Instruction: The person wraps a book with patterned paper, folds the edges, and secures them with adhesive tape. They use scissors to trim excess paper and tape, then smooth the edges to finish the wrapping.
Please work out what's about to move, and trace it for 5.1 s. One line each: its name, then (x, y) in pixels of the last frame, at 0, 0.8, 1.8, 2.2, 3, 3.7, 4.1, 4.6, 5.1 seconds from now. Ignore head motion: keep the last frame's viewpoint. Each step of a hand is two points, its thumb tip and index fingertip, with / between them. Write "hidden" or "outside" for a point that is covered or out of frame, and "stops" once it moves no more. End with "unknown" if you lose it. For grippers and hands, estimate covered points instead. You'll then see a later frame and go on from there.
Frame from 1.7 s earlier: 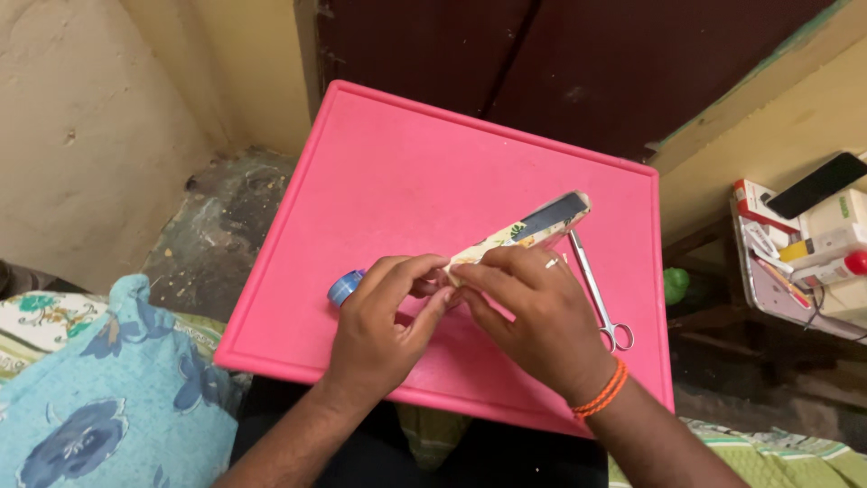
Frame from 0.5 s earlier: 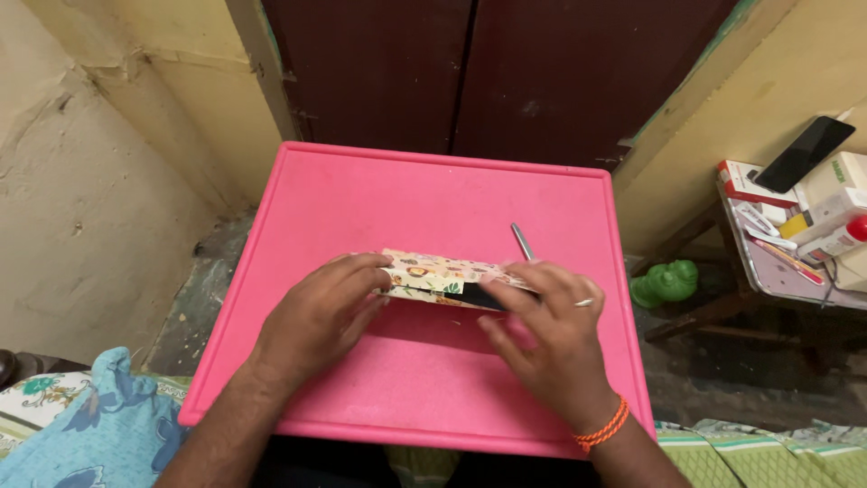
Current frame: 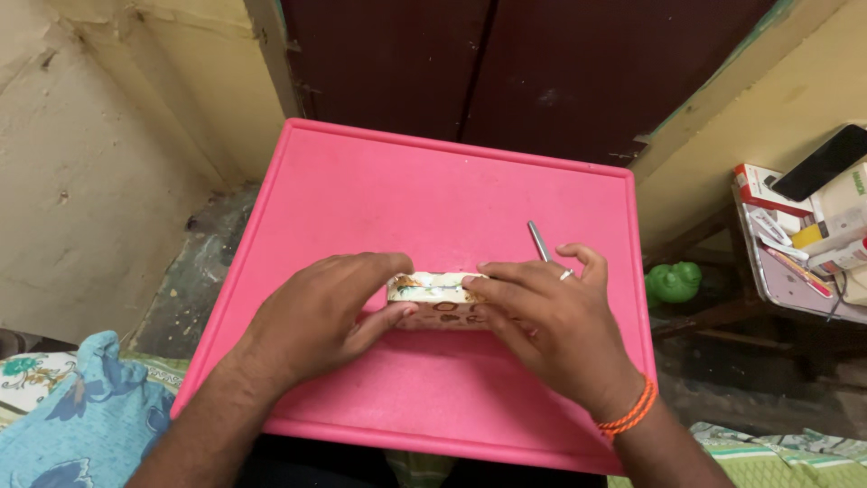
book wrapped in patterned paper: (458, 296) (478, 305) (478, 305) (478, 305) (478, 305) (478, 305) (478, 305) (477, 315) (483, 315)
red and blue tape dispenser: hidden (330, 327) (393, 414) (385, 402) outside (322, 335) (296, 285) stops
strip of clear tape: hidden hidden hidden (423, 401) (421, 455) (518, 387) (635, 261) (508, 244) (508, 226)
left hand: (405, 315)/(404, 266) (340, 345)/(331, 301) (369, 437)/(384, 404) (362, 422)/(377, 393) outside/(382, 468) (326, 348)/(314, 307) (421, 352)/(418, 293) (458, 319)/(451, 306) (472, 317)/(456, 303)
right hand: (485, 312)/(473, 287) (456, 368)/(461, 332) (429, 435)/(434, 424) (446, 412)/(445, 406) (425, 455)/(422, 452) (532, 427)/(539, 401) (550, 357)/(618, 289) (484, 326)/(505, 255) (488, 318)/(504, 238)

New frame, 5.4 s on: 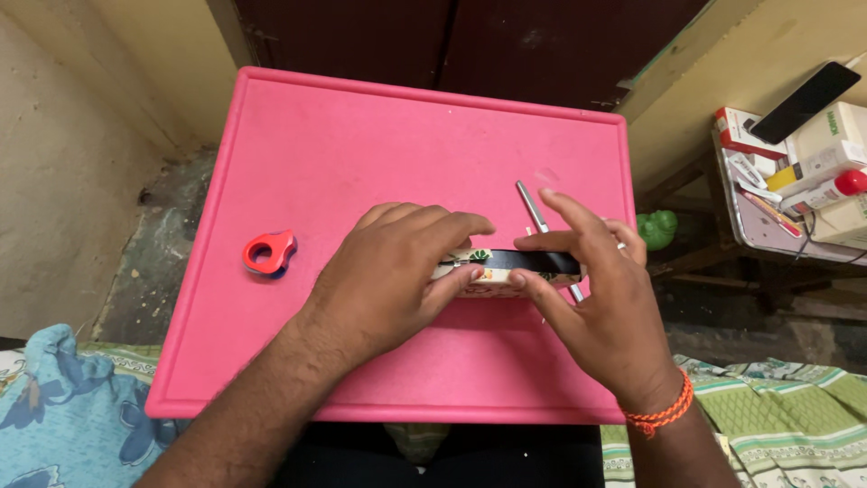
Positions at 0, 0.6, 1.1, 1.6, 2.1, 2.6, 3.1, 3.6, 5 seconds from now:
book wrapped in patterned paper: (488, 271) (489, 272) (483, 273) (469, 272) (463, 269) (464, 269) (465, 271) (466, 267) (508, 257)
strip of clear tape: (545, 180) (533, 203) (501, 266) (480, 258) (473, 256) (468, 257) hidden hidden hidden
left hand: (477, 278)/(476, 247) (466, 278)/(472, 264) (467, 272)/(475, 220) (428, 283)/(446, 205) (433, 269)/(445, 201) (458, 262)/(455, 207) (454, 263)/(460, 201) (448, 253)/(453, 173) (484, 272)/(506, 229)
right hand: (516, 282)/(546, 195) (515, 283)/(535, 229) (508, 282)/(527, 281) (487, 259)/(507, 259) (485, 257)/(506, 234) (477, 261)/(492, 252) (478, 262)/(494, 248) (486, 252)/(495, 234) (533, 274)/(526, 237)

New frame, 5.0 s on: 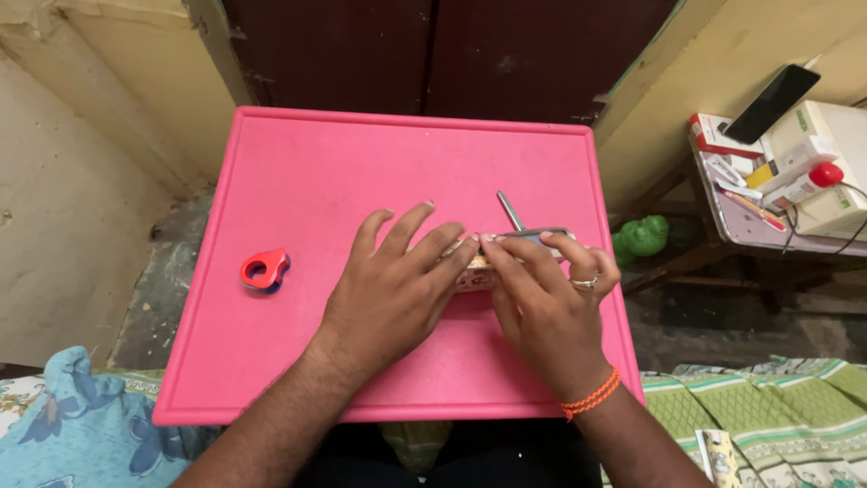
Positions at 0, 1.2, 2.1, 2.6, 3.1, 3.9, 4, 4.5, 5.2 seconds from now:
book wrapped in patterned paper: (478, 263) (477, 261) (474, 262) (467, 260) (452, 257) stops
left hand: (454, 277)/(469, 235) (484, 270)/(492, 247) (510, 270)/(494, 263) (503, 272)/(530, 250) (524, 302)/(529, 286) (519, 309)/(529, 292) (520, 312)/(527, 294) (525, 301)/(534, 270) (529, 293)/(520, 283)
right hand: (501, 276)/(490, 242) (515, 285)/(518, 252) (535, 277)/(550, 240) (541, 300)/(557, 280) (536, 305)/(547, 277) (535, 307)/(538, 289) (535, 307)/(536, 291) (537, 299)/(548, 275) (536, 297)/(542, 286)

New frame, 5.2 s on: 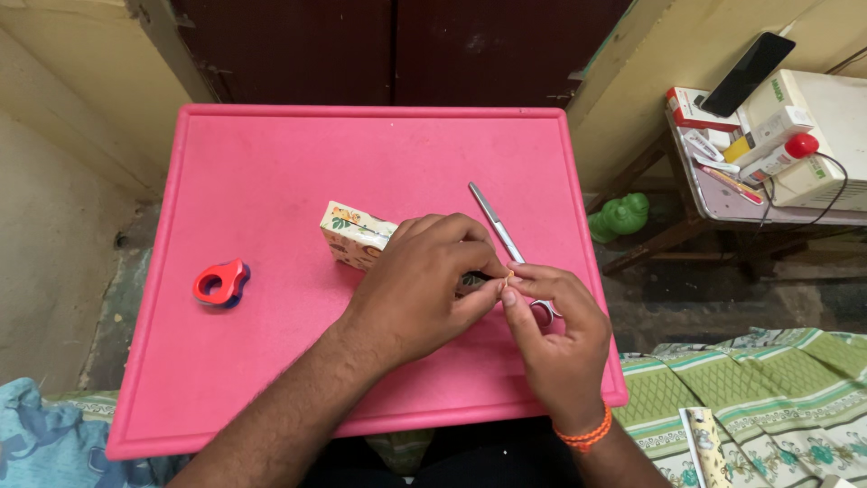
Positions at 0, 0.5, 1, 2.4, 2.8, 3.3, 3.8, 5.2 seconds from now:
red and blue tape dispenser: (221, 283) (221, 283) (221, 283) (357, 385) (349, 393) (348, 396) (347, 400) (306, 354)
strip of clear tape: hidden hidden hidden hidden hidden (377, 399) (382, 397) (540, 324)
left hand: (498, 291)/(489, 280) (500, 293)/(489, 281) (503, 289)/(531, 221) (324, 427)/(343, 395) (337, 423)/(343, 364) (332, 432)/(343, 383) (330, 436)/(337, 390) (296, 362)/(292, 319)
right hand: (508, 293)/(513, 281) (504, 289)/(511, 283) (505, 293)/(510, 286) (380, 408)/(372, 366) (382, 407)/(378, 379) (397, 399)/(396, 401) (404, 398)/(399, 395) (554, 338)/(552, 315)

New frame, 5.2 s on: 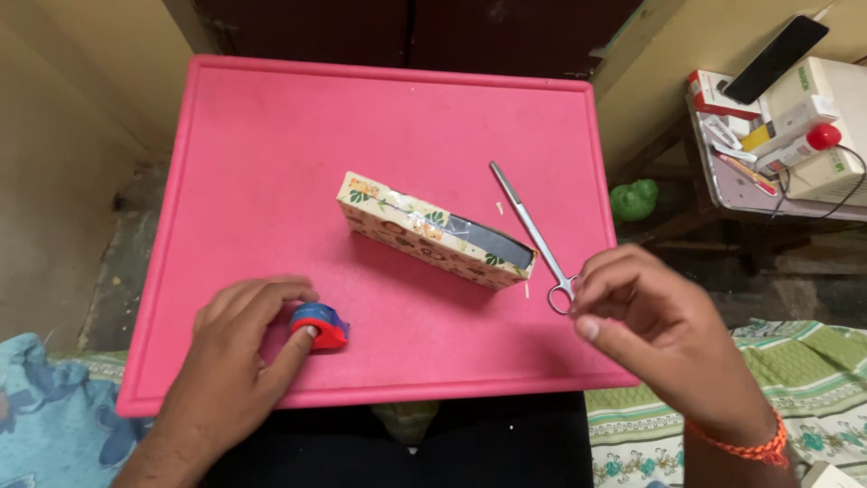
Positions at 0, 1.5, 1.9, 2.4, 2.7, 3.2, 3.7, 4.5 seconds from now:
red and blue tape dispenser: (320, 328) (296, 313) stops
strip of clear tape: (569, 312) (546, 267) (545, 273) (538, 269) (532, 265) (530, 268) (527, 270) (520, 264)
left hand: (310, 336)/(307, 291) (519, 267)/(505, 251) (518, 264)/(506, 253) (516, 270)/(511, 250) (514, 269)/(511, 249) (509, 265)/(504, 252) stops
right hand: (582, 327)/(582, 303) (555, 261)/(544, 258) (554, 283)/(551, 255) (551, 270)/(538, 251) (553, 263)/(538, 233) (545, 265)/(519, 228) (546, 265)/(518, 221) (520, 273)/(517, 214)

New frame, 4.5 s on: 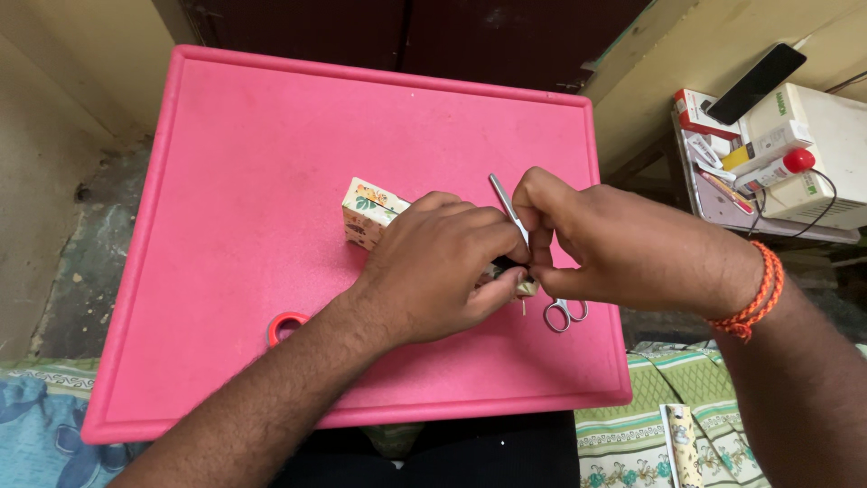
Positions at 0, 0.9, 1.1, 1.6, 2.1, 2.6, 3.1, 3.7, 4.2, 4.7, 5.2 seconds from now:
left hand: (518, 281)/(507, 268) (519, 280)/(509, 267) (519, 276)/(509, 263) (525, 286)/(511, 264) (528, 275)/(510, 260) (523, 258)/(512, 255) (517, 270)/(509, 258) (513, 269)/(514, 255) (521, 275)/(509, 259) (523, 272)/(504, 254) (533, 278)/(535, 224)
right hand: (529, 288)/(528, 226) (532, 280)/(530, 220) (531, 281)/(529, 226) (535, 270)/(546, 233) (538, 261)/(542, 245) (547, 279)/(559, 261) (543, 293)/(534, 277) (535, 293)/(555, 284) (531, 297)/(571, 266) (529, 295)/(559, 254) (530, 294)/(592, 237)

